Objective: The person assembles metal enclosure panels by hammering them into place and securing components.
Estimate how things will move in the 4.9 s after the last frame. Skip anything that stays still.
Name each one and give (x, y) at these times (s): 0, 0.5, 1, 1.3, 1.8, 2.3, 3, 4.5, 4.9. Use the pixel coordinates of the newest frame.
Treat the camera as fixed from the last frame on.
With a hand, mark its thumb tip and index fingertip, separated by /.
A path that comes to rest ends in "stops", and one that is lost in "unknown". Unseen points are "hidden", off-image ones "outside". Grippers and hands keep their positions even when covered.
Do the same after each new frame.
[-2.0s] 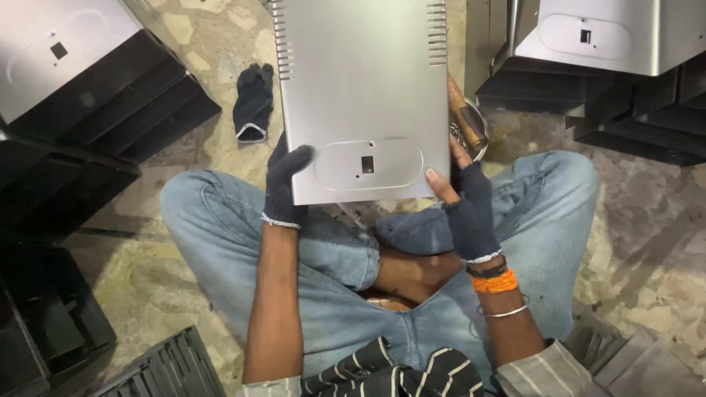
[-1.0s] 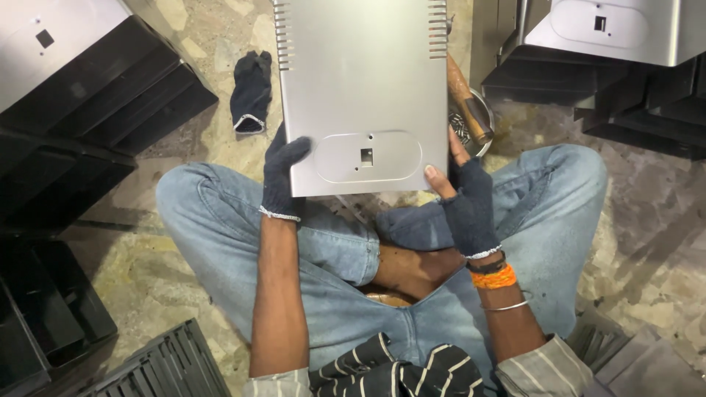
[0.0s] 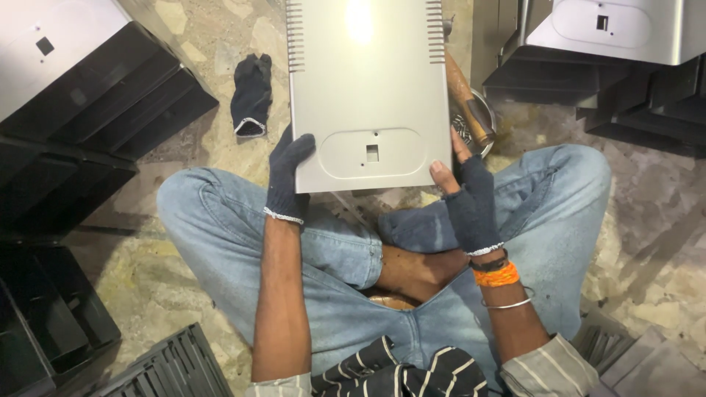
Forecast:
wooden-handled hammer: (460, 86) (460, 86) (460, 86) (460, 86) (460, 86) (460, 86) (455, 58) (609, 134) (458, 150)
right hand: (435, 166)/(451, 128) (435, 156)/(449, 120) (432, 159)/(446, 124) (434, 158)/(445, 121) (436, 159)/(449, 123) (435, 159)/(449, 126) (456, 88)/(468, 79) (527, 213)/(570, 196) (439, 198)/(473, 186)

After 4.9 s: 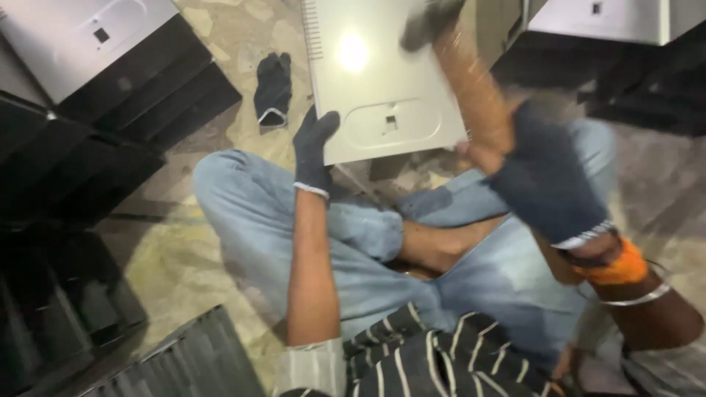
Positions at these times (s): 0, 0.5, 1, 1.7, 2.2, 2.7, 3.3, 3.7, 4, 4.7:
silver vented metal panel: (377, 66) (384, 66) (389, 70) (392, 75) (390, 73) (386, 72) (383, 63) (328, 9) outside outside
wooden-handled hammer: (480, 105) (438, 165) (440, 173) (445, 150) (445, 147) (506, 53) (415, 67) stops
left hand: (334, 117)/(334, 99) (337, 113)/(337, 95) (340, 117)/(340, 100) (343, 115)/(343, 99) (341, 121)/(341, 105) (340, 123)/(338, 105) (332, 116)/(330, 96) (317, 110)/(316, 87) (271, 94)/(281, 67) (266, 74)/(279, 56)
right hand: (458, 163)/(490, 152) (440, 187)/(452, 165) (450, 194)/(469, 178) (442, 169)/(466, 163) (458, 176)/(479, 160) (488, 74)/(514, 59) (467, 94)/(457, 100) (397, 68)/(393, 52) (226, 156)/(217, 111) (139, 44)/(155, 56)

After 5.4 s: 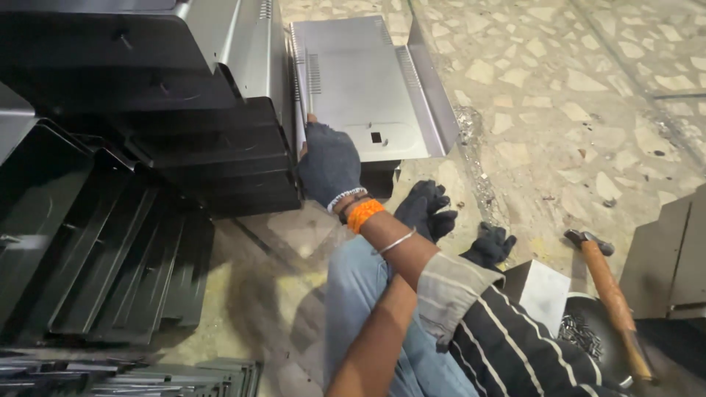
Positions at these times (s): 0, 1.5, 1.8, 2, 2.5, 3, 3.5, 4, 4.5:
silver vented metal panel: (364, 90) (397, 55) (381, 93) (386, 86) (374, 78) (363, 90) (357, 87) (355, 89) (344, 86)
left hand: (410, 191)/(417, 184) (350, 102)/(356, 95) (350, 117)/(356, 106) (342, 129)/(348, 116) (363, 140)/(359, 130) (366, 151)/(368, 130) (348, 142)/(355, 130) (347, 157)/(349, 140) (315, 138)/(320, 139)
right hand: (308, 146)/(310, 114) (408, 98)/(392, 76) (382, 144)/(370, 118) (387, 137)/(371, 114) (372, 133)/(363, 103) (368, 163)/(360, 131) (361, 154)/(355, 124) (358, 153)/(353, 126) (403, 152)/(436, 119)

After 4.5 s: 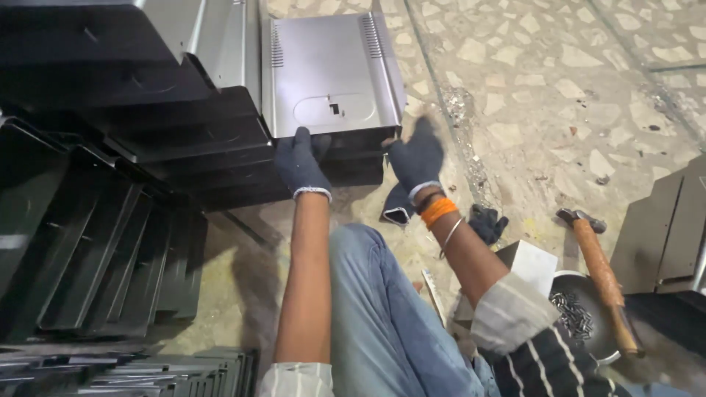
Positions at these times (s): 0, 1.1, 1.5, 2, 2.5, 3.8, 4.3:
silver vented metal panel: (329, 75) (375, 107) stops
small metal rivet: hidden hidden hidden hidden (570, 273) (523, 297) (523, 297)
left hand: (303, 129)/(308, 131) (494, 242)/(492, 235) (493, 243)/(492, 237) (489, 243)/(488, 236) (484, 241)/(484, 234) stops
right hand: (391, 139)/(422, 104) (554, 302)/(573, 290) (553, 294)/(557, 293) (572, 280)/(572, 279) (580, 278)/(567, 271) (545, 290)/(549, 272) (543, 274)/(544, 263)

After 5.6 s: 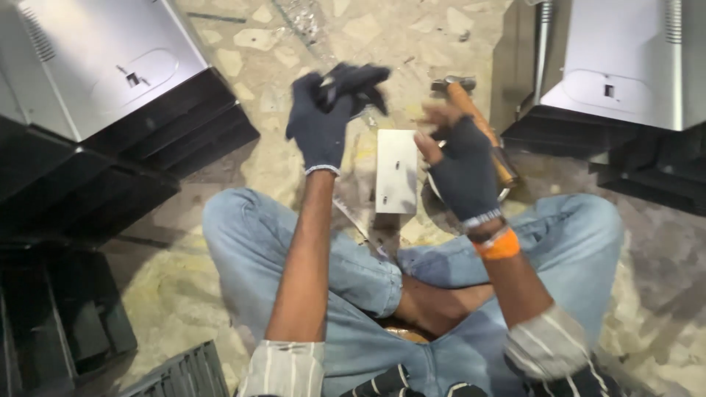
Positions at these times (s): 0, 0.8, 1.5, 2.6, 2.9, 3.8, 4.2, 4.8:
silver vented metal panel: (620, 57) (620, 57) (601, 70) (407, 119) (402, 116) (403, 118) (405, 118) (406, 113)
dark work glove with white cuff: (347, 86) (698, 340) stops
dark work glove with white cuff: (364, 86) (663, 283) stops
left hand: (348, 99)/(325, 79) (473, 116)/(477, 90) (484, 111)/(486, 109) (343, 152)/(349, 130) (340, 154)/(346, 136) (342, 155)/(347, 136) (345, 154)/(351, 139) (344, 152)/(350, 141)
right hand: (420, 136)/(429, 110) (676, 135)/(655, 124) (524, 96)/(535, 102) (453, 200)/(473, 170) (450, 201)/(468, 169) (452, 199)/(470, 165) (454, 199)/(471, 166) (459, 191)/(468, 164)

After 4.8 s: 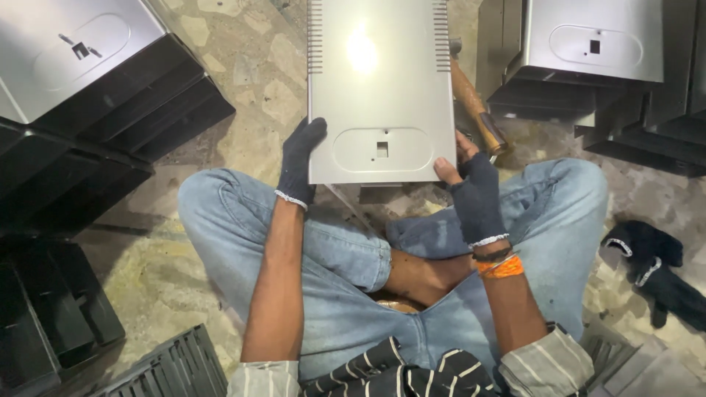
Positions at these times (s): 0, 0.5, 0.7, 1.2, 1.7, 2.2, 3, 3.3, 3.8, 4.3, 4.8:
wooden-handled hammer: (471, 101) (471, 101) (471, 101) (471, 101) (471, 101) (463, 96) (436, 194) (401, 224) (436, 196) (545, 169) (558, 155)
right hand: (439, 162)/(448, 134) (438, 153)/(449, 123) (437, 153)/(448, 122) (432, 160)/(445, 128) (435, 160)/(447, 128) (463, 120)/(480, 110) (421, 174)/(434, 171) (399, 215)/(425, 200) (431, 211)/(442, 193) (452, 191)/(473, 172) (479, 169)/(490, 131)

